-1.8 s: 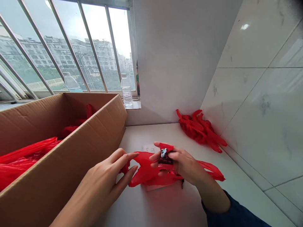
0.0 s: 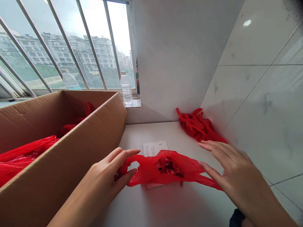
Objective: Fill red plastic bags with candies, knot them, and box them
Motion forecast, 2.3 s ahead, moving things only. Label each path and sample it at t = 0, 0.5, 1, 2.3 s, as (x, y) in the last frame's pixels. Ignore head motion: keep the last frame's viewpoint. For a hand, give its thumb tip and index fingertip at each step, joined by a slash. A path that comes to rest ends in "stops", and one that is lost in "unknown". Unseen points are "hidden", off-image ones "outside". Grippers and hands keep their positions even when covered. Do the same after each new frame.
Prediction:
red plastic bag of candies: (163, 169) (166, 169) (164, 170) (157, 166)
left hand: (134, 169)/(139, 156) (138, 180)/(144, 161) (147, 172)/(130, 135) (147, 151)/(166, 158)
right hand: (201, 163)/(198, 149) (217, 205)/(218, 195) (218, 203)/(208, 174) unknown

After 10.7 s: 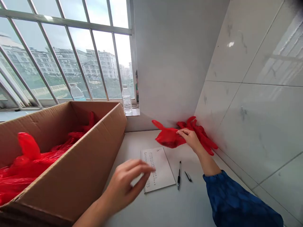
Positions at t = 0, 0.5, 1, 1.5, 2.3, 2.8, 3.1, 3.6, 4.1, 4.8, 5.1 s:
red plastic bag of candies: (169, 137) (156, 164) (155, 164) (157, 168) (160, 167) (158, 168) (161, 168) (160, 170) (162, 169) (164, 172) (163, 174)
left hand: (145, 174)/(156, 173) (152, 160)/(155, 160) (140, 151)/(143, 150) (153, 161)/(156, 160) (144, 167)/(151, 169) (148, 178)/(150, 177) (156, 182)/(157, 175) (150, 196)/(149, 177) (153, 177)/(154, 171) (151, 170)/(151, 175) (153, 174)/(154, 171)
right hand: (178, 131)/(176, 133) (162, 159)/(163, 162) (174, 157)/(174, 160) (164, 162)/(165, 163) (175, 149)/(178, 151) (178, 145)/(180, 148) (185, 155)/(180, 149) (184, 164)/(174, 152) (186, 176)/(175, 151) (191, 181)/(179, 158) (191, 166)/(182, 149)

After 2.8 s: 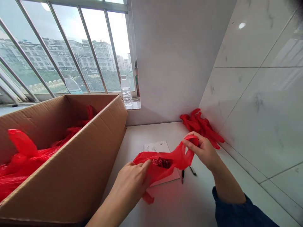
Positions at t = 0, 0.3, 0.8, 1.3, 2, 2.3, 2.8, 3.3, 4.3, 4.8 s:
red plastic bag of candies: (162, 165) (165, 164) (164, 166) (165, 166) (167, 168) (167, 171) (165, 168) (162, 170) (164, 186) (163, 185)
left hand: (151, 176)/(153, 174) (159, 178)/(160, 171) (154, 191)/(152, 172) (156, 172)/(157, 166) (153, 165)/(154, 170) (156, 171)/(157, 167) (148, 185)/(152, 191) (127, 145)/(137, 151) (158, 158)/(163, 145) (157, 153)/(159, 143)
right hand: (184, 141)/(185, 144) (192, 151)/(186, 145) (190, 161)/(179, 148) (193, 175)/(180, 148) (199, 180)/(185, 155) (199, 164)/(188, 145) (201, 148)/(198, 136) (210, 130)/(214, 143) (169, 142)/(163, 148) (164, 160)/(160, 156)

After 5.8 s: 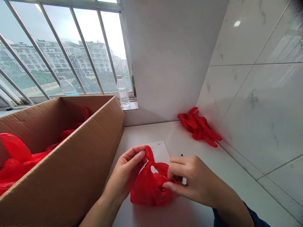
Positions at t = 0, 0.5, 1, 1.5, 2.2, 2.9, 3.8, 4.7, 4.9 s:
red plastic bag of candies: (152, 185) (154, 182) (154, 173) (154, 168) (154, 170) (155, 164) (156, 166) stops
left hand: (145, 152)/(145, 149) (133, 147)/(131, 142) (122, 145)/(124, 142) (127, 141)/(128, 129) (150, 165)/(153, 160) (154, 161)/(154, 151) stops
right hand: (165, 186)/(176, 185) (183, 207)/(200, 202) (196, 225)/(214, 216) (184, 154)/(182, 156) (159, 157)/(158, 165) (159, 155)/(156, 147) (159, 157)/(155, 148) stops

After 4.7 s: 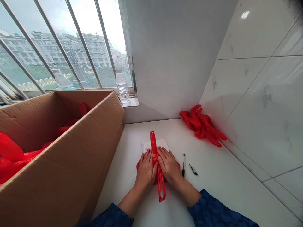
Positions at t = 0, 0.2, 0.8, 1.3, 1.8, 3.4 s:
left hand: (156, 162)/(156, 151) (156, 162)/(156, 151) (156, 162)/(156, 152) (155, 163)/(155, 153) (155, 163)/(155, 153) (164, 173)/(160, 160)
right hand: (160, 158)/(156, 148) (160, 158)/(156, 149) (160, 158)/(156, 150) (160, 159)/(156, 151) (160, 159)/(156, 152) (166, 171)/(160, 160)

